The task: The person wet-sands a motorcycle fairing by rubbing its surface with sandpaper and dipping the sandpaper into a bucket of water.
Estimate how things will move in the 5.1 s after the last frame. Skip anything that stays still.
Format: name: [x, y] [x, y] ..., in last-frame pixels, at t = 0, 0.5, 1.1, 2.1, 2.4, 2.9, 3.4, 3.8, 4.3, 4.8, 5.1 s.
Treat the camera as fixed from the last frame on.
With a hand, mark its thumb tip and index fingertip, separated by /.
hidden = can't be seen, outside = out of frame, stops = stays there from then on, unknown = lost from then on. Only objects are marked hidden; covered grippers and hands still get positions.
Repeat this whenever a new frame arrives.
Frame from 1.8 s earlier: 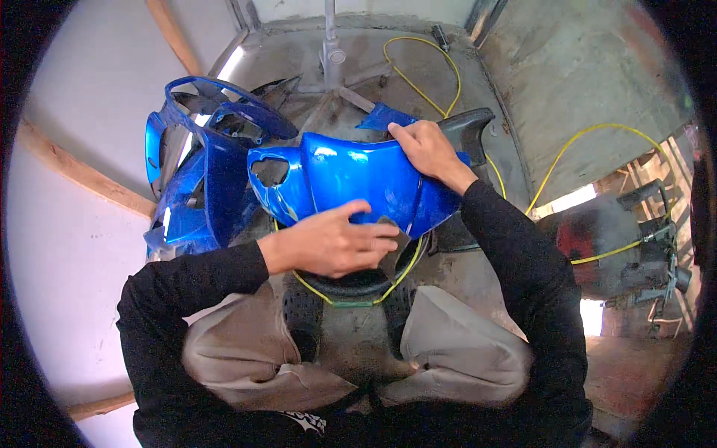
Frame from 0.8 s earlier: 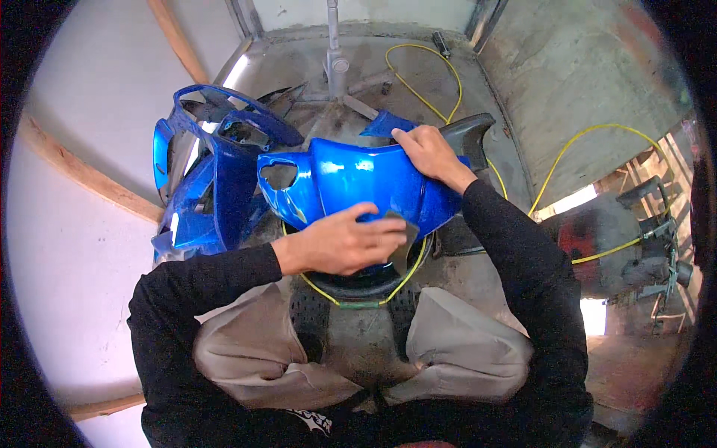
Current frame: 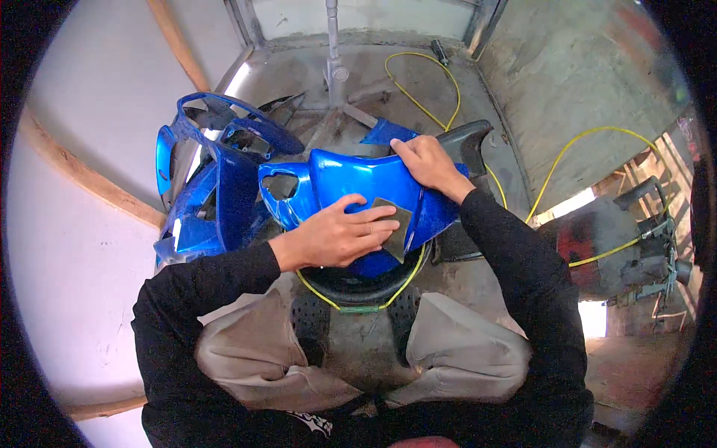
grey-green sandpaper piece: [391, 228] [392, 209] [396, 251] [394, 181] [399, 166] [412, 147] [403, 168] [399, 171] [395, 186] [376, 242] [390, 205]
left hand: [373, 242]/[391, 227] [371, 226]/[390, 209] [369, 261]/[392, 250] [380, 196]/[395, 182] [383, 171]/[388, 161] [364, 158]/[364, 149] [365, 161]/[365, 152] [364, 154]/[363, 148] [365, 150]/[365, 146] [350, 155]/[353, 137] [353, 160]/[356, 138]
right hand: [392, 139]/[408, 158] [394, 137]/[407, 156] [392, 138]/[407, 157] [402, 134]/[401, 141] [395, 183]/[401, 161] [419, 158]/[420, 150] [424, 195]/[394, 177] [419, 200]/[387, 183] [415, 201]/[391, 185] [411, 247]/[378, 241] [417, 225]/[388, 210]

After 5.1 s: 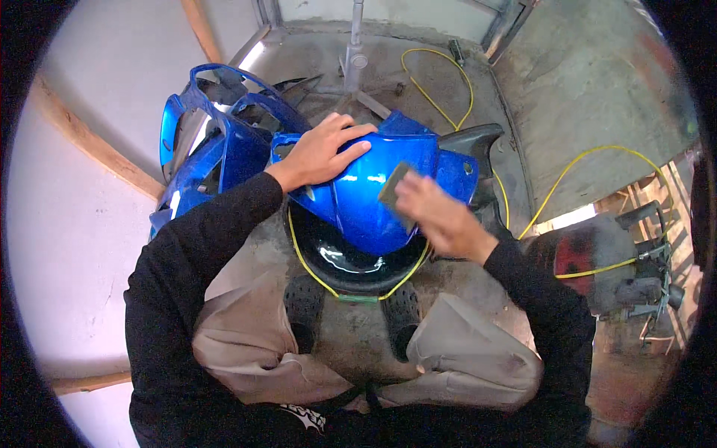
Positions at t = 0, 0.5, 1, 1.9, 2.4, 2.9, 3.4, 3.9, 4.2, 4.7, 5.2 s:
grey-green sandpaper piece: [400, 195] [380, 221] [421, 155] [386, 198] [375, 202] [404, 149] [383, 207] [407, 173] [377, 217] [410, 150] [370, 205]
left hand: [367, 145]/[372, 125] [365, 140]/[370, 123] [367, 136]/[371, 120] [366, 135]/[369, 119] [364, 135]/[368, 120] [365, 135]/[369, 119] [366, 134]/[371, 120] [364, 129]/[367, 116] [366, 133]/[370, 119] stops
right hand: [424, 217]/[399, 199] [412, 222]/[381, 211] [431, 186]/[412, 166] [420, 215]/[390, 201] [412, 210]/[384, 199] [417, 181]/[396, 159] [420, 215]/[393, 202] [427, 199]/[405, 182] [411, 224]/[388, 209] [423, 178]/[406, 157] [406, 207]/[383, 192]

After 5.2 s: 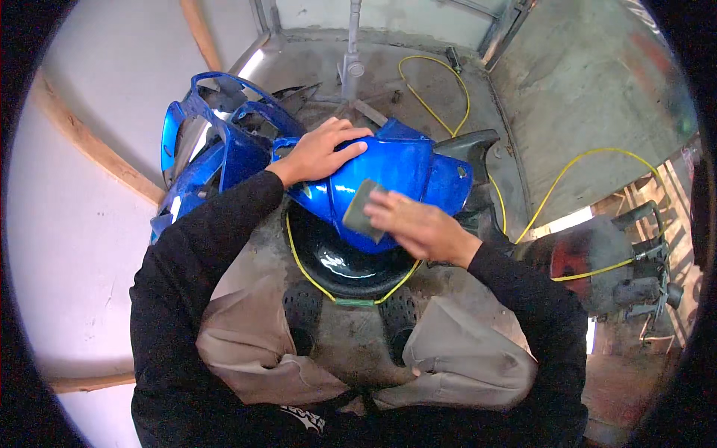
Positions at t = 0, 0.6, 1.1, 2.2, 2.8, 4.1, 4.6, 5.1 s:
grey-green sandpaper piece: [366, 211] [418, 164] [383, 227] [380, 233] [411, 169] [395, 183] [408, 159] [385, 237]
right hand: [401, 212]/[378, 198] [427, 199]/[412, 179] [416, 231]/[409, 223] [416, 233]/[385, 217] [422, 194]/[398, 177] [426, 191]/[395, 177] [430, 187]/[399, 165] [421, 236]/[386, 217]

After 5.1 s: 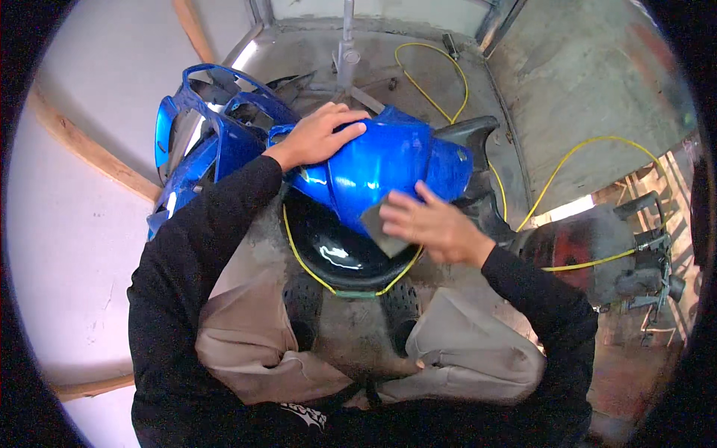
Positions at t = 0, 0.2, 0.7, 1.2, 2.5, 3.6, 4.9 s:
grey-green sandpaper piece: [387, 227] [403, 194] [367, 219] [350, 220] [388, 221] [397, 179] [388, 175]
right hand: [424, 226]/[388, 207] [430, 219]/[401, 193] [408, 220]/[366, 204] [393, 226]/[357, 216] [426, 221]/[392, 201] [427, 189]/[395, 169] [426, 189]/[389, 170]

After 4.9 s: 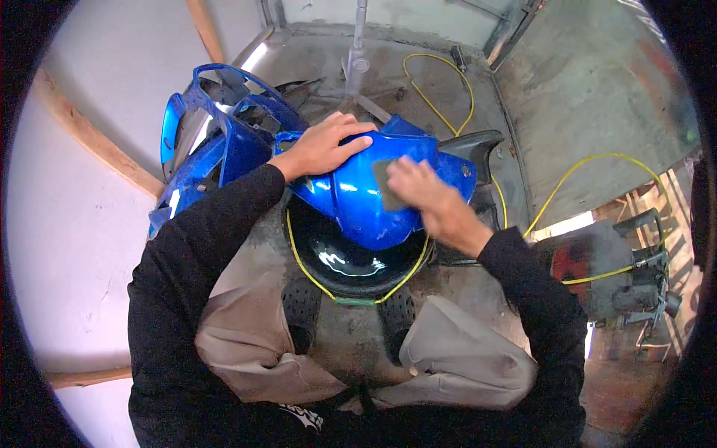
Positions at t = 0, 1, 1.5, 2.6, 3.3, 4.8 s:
grey-green sandpaper piece: [392, 185] [418, 179] [381, 248] [369, 225] [400, 209] [406, 177]
right hand: [429, 199]/[394, 180] [433, 207]/[408, 178] [422, 259]/[385, 234] [421, 207]/[382, 189] [427, 227]/[397, 204] [429, 200]/[401, 174]

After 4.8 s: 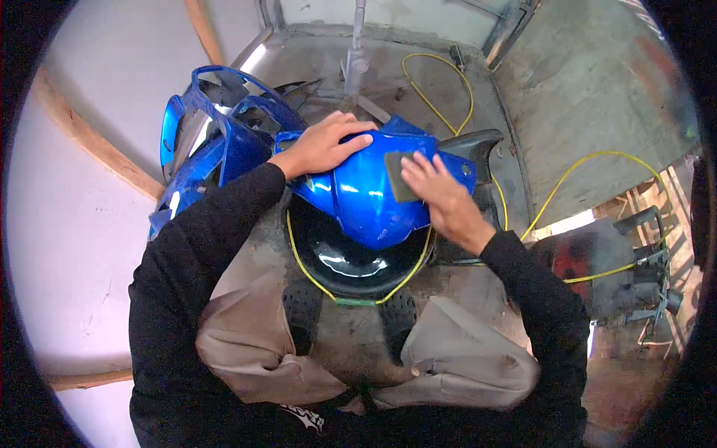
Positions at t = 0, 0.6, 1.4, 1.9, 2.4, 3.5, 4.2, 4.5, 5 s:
grey-green sandpaper piece: [404, 177] [382, 216] [369, 226] [402, 184] [409, 167] [417, 163] [406, 179] [379, 220] [413, 169]
right hand: [428, 199]/[399, 173] [419, 219]/[377, 201] [411, 227]/[372, 211] [434, 194]/[399, 173] [433, 191]/[399, 166] [438, 188]/[407, 164] [437, 191]/[404, 168] [421, 218]/[383, 198] [436, 191]/[406, 166]

